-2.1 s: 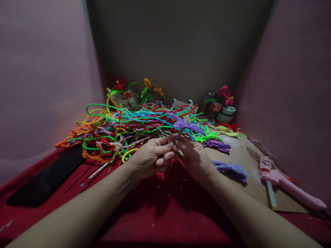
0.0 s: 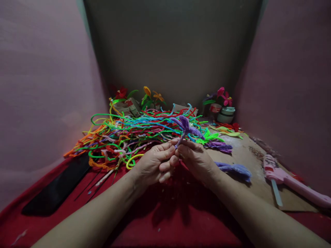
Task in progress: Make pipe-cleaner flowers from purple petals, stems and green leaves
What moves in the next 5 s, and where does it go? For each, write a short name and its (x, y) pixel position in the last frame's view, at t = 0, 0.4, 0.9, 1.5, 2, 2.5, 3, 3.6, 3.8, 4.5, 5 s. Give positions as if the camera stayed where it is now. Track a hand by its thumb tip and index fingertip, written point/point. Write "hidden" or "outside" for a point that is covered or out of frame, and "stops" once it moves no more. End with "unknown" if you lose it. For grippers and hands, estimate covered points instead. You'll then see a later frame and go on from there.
left hand: (176, 149)/(180, 147) (177, 147)/(180, 155) (176, 150)/(179, 153) (175, 147)/(176, 152) (175, 153)/(178, 152) (175, 147)/(174, 155) (176, 146)/(174, 152) (178, 149)/(178, 152) (178, 148)/(177, 155) (175, 146)/(174, 151) (176, 148)/(177, 153)

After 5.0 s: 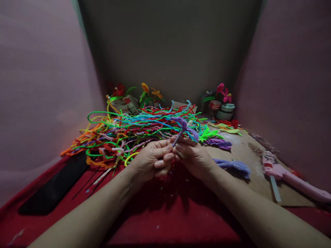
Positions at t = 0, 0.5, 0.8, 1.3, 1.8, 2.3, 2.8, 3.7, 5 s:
left hand: (175, 146)/(176, 150) (175, 145)/(176, 152) (179, 148)/(177, 149) (178, 146)/(176, 150) (178, 145)/(176, 151) (177, 146)/(179, 150) (177, 146)/(175, 149) (179, 152)/(179, 152) (173, 146)/(173, 152)
right hand: (176, 147)/(173, 139) (176, 146)/(173, 140) (177, 145)/(177, 141) (182, 142)/(180, 143) (180, 144)/(175, 143) (179, 146)/(175, 144) (179, 145)/(173, 142) (179, 144)/(176, 141) (177, 146)/(171, 141)

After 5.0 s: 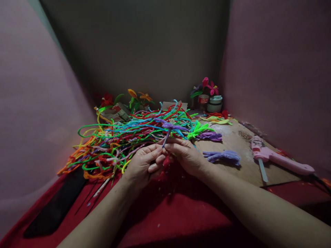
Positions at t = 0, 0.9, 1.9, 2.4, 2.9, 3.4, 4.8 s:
left hand: (163, 148)/(163, 154) (169, 150)/(167, 154) (165, 148)/(166, 151) (169, 154)/(167, 148) (165, 149)/(165, 152) stops

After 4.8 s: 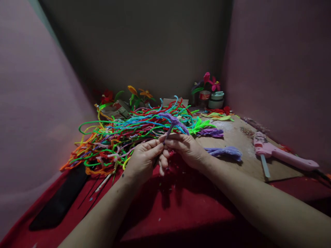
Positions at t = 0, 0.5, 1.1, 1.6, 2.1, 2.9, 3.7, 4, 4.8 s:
purple pipe-cleaner flower with stem: (173, 125) (177, 125) (176, 123) (203, 120) (214, 110) (207, 116) (194, 125) (188, 122) (186, 122)
green pipe-cleaner leaf: (200, 125) (200, 125) (200, 125) (200, 125) (191, 121) (176, 111) (181, 125) (176, 124) (175, 121)
left hand: (167, 145)/(168, 149) (168, 145)/(168, 148) (167, 145)/(170, 144) (184, 118)/(183, 119) unknown

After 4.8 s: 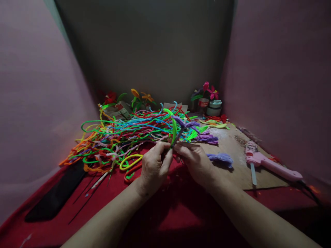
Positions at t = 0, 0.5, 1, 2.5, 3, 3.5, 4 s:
purple pipe-cleaner flower with stem: (183, 128) (184, 129) (186, 130) (185, 128) (185, 126) (169, 120) (174, 123)
green pipe-cleaner leaf: (174, 126) (175, 127) (179, 126) (189, 133) (203, 131) (183, 122) (181, 120)
left hand: (172, 153)/(174, 151) (173, 152)/(174, 151) (174, 151)/(175, 154) (170, 147)/(171, 155) (173, 149)/(175, 154) (164, 141)/(164, 149) (169, 146)/(169, 149)
right hand: (177, 146)/(170, 151) (176, 149)/(172, 146) (177, 150)/(175, 144) (172, 146)/(168, 142) (174, 150)/(170, 145) (163, 140)/(159, 137) (167, 141)/(162, 138)

